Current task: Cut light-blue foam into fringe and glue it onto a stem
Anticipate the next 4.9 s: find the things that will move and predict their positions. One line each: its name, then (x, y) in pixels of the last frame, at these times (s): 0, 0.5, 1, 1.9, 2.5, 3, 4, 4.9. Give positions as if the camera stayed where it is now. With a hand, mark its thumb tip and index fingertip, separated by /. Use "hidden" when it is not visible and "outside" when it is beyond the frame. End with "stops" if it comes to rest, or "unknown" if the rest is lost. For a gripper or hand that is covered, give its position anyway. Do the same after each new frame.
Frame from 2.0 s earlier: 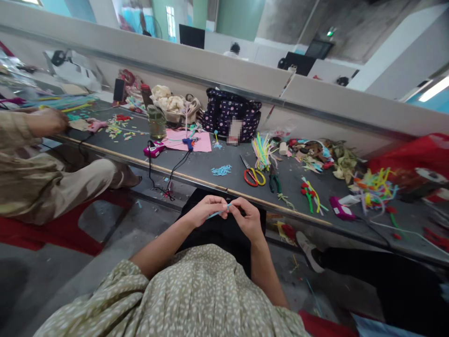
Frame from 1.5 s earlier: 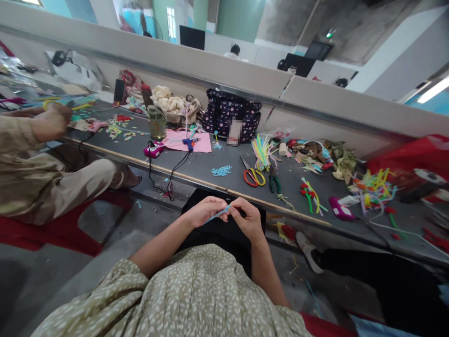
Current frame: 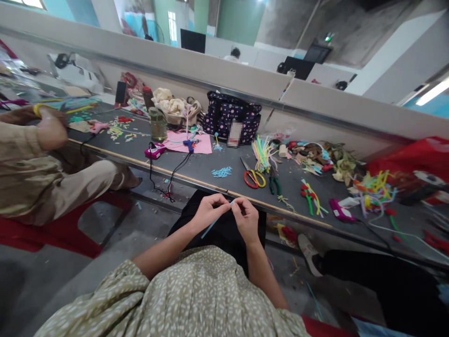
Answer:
light-blue pipe cleaner strip: (215, 220) (219, 220) (226, 204) (225, 205) (226, 206) (226, 206) (226, 204) (212, 208)

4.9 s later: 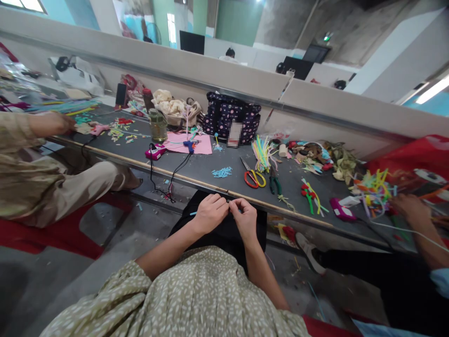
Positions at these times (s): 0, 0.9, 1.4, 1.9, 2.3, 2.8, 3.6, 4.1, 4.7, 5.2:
light-blue pipe cleaner strip: (213, 208) (214, 219) (227, 203) (217, 224) (217, 222) (219, 223) (220, 213) (229, 202) (219, 215) (215, 220)

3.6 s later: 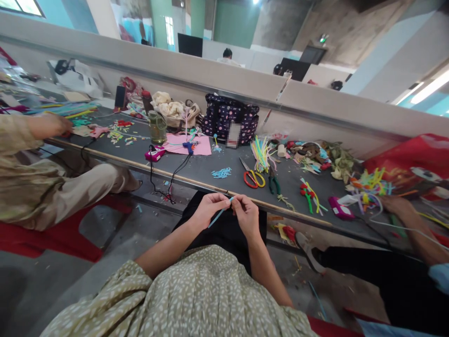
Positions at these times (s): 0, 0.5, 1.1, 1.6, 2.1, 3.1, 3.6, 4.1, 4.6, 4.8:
light-blue pipe cleaner strip: (220, 213) (229, 202) (219, 215) (215, 220) (220, 216) (218, 215) (215, 225) (215, 221) (218, 215) (218, 215)

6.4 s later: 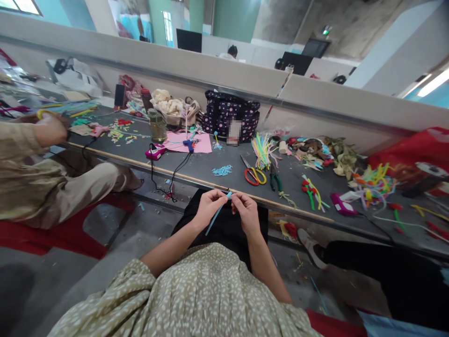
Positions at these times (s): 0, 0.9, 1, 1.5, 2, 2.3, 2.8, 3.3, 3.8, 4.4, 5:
light-blue pipe cleaner strip: (217, 213) (221, 217) (219, 218) (220, 214) (221, 210) (229, 199) (229, 198) (230, 201) (221, 212) (221, 223) (216, 218)
left hand: (228, 198)/(225, 202) (230, 201)/(230, 205) (229, 201)/(230, 205) (230, 202)/(229, 203) (231, 199)/(228, 200) (232, 198)/(229, 202) (232, 200)/(229, 203) (232, 204)/(229, 207) stops

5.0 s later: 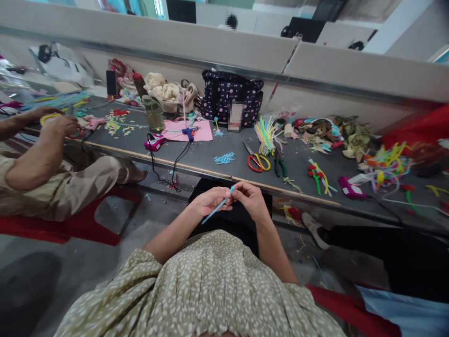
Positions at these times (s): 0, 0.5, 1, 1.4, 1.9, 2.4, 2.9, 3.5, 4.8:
light-blue pipe cleaner strip: (218, 207) (228, 200) (229, 191) (232, 185) (233, 184) (234, 186) (232, 189) stops
left hand: (232, 194)/(231, 195) (234, 186)/(230, 190) (231, 182)/(231, 187) (231, 184)/(230, 189) (231, 185)/(228, 192) stops

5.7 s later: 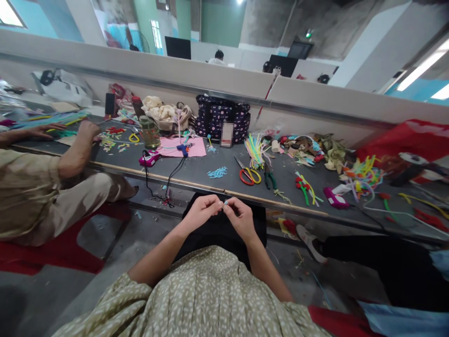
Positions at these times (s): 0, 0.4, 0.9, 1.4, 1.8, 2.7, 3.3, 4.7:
light-blue pipe cleaner strip: (226, 203) (226, 205) (225, 204) (223, 208) (232, 211) (224, 202) (224, 202) (221, 203)

